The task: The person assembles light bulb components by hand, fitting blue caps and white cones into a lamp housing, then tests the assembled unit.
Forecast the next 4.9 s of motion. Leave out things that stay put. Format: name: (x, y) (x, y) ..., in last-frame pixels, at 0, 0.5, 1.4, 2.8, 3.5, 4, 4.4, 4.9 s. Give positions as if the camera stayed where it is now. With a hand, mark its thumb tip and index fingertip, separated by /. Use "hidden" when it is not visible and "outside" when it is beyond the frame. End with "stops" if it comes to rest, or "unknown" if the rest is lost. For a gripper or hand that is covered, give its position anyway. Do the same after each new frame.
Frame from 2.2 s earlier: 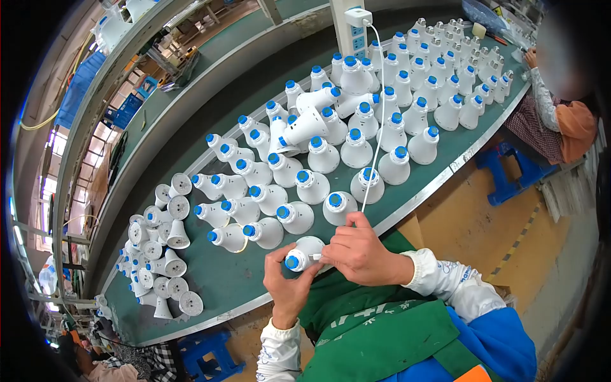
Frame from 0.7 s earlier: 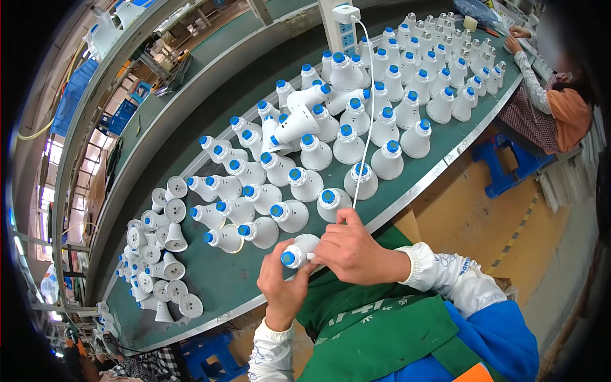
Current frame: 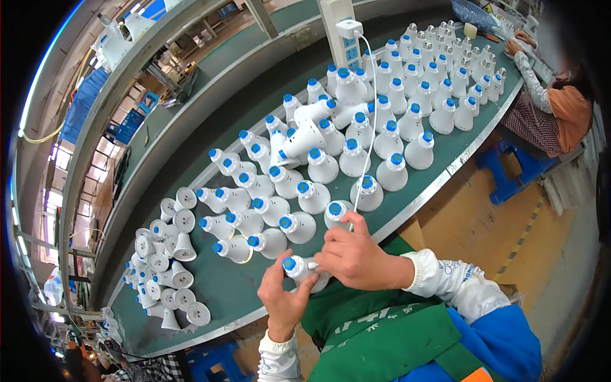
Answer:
white bulb with blue cap: (305, 271) (234, 220) (257, 180) stops
white bulb with blue cap: (234, 249) (234, 249) (235, 248) (304, 273) (307, 265) (308, 265) (311, 273) (310, 256)
white charging cable: (371, 146) (388, 138) (376, 140) (370, 151) stops
left hand: (317, 275)/(289, 253) (234, 210)/(219, 187) (242, 252)/(219, 235) (319, 277)/(294, 262) (316, 270)/(298, 253) (318, 269)/(297, 252) (319, 270)/(301, 250) (314, 264)/(300, 243)
right hand: (323, 267)/(324, 260) (344, 269)/(348, 263) (337, 274)/(341, 268) (331, 275)/(330, 272) (328, 267)/(336, 270) (322, 268)/(334, 267) (321, 270)/(329, 264) (324, 264)/(335, 260)

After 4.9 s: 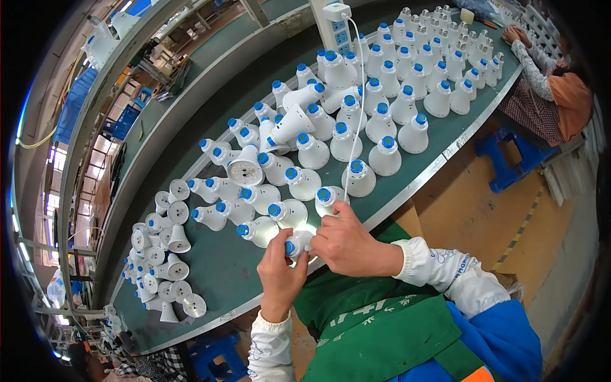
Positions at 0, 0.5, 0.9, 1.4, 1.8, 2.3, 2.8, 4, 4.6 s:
white bulb with blue cap: (301, 244) (301, 245) (301, 246) (300, 247) (302, 247) (288, 262) (231, 244) stops
white charging cable: (359, 130) (359, 130) (385, 129) (381, 128) (382, 127) (380, 123) (370, 120) hidden (356, 128)
left hand: (305, 252)/(289, 231) (305, 250)/(289, 232) (307, 250)/(289, 235) (306, 250)/(290, 236) (306, 251)/(289, 236) (294, 263)/(276, 248) (235, 243)/(216, 234) (182, 240)/(177, 239) (191, 253)/(172, 238)
right hand: (314, 252)/(325, 248) (312, 253)/(325, 248) (328, 244)/(341, 244) (339, 249)/(350, 247) (340, 250)/(350, 245) (339, 250)/(347, 244) (330, 253)/(339, 251) unknown

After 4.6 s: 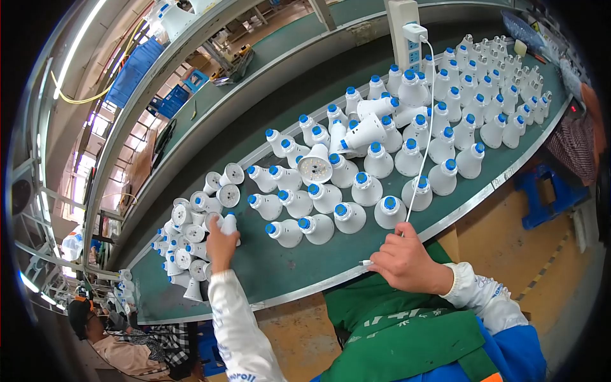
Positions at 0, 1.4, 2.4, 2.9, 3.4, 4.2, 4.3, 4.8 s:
white bulb with blue cap: (228, 227) (348, 256) (351, 256) (350, 258) (351, 257) (358, 254) stops
white charging cable: (428, 147) (433, 153) stops
left hand: (236, 237)/(218, 219) (367, 266)/(326, 240) (370, 268)/(333, 240) (371, 267)/(330, 242) (370, 267)/(331, 244) (357, 261)/(340, 234) (361, 260)/(341, 234) (367, 260)/(349, 240)
right hand: (372, 267)/(385, 267) (375, 262)/(380, 264) (376, 262)/(387, 266) (376, 262)/(385, 266) (380, 263)/(386, 267) (372, 252)/(385, 255) (374, 252)/(386, 255) (377, 261)/(389, 262)

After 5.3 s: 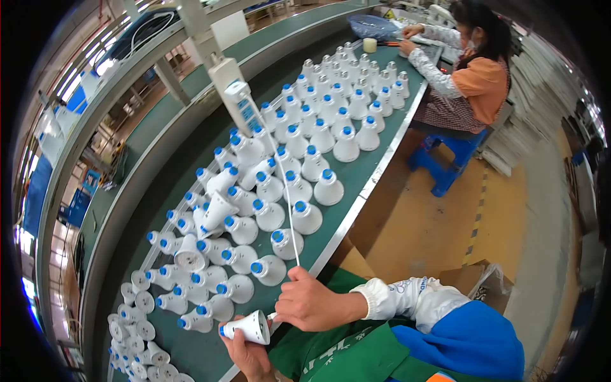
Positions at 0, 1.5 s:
white bulb with blue cap: (247, 329) (234, 331)
left hand: (233, 330)/(226, 320) (228, 331)/(213, 324)

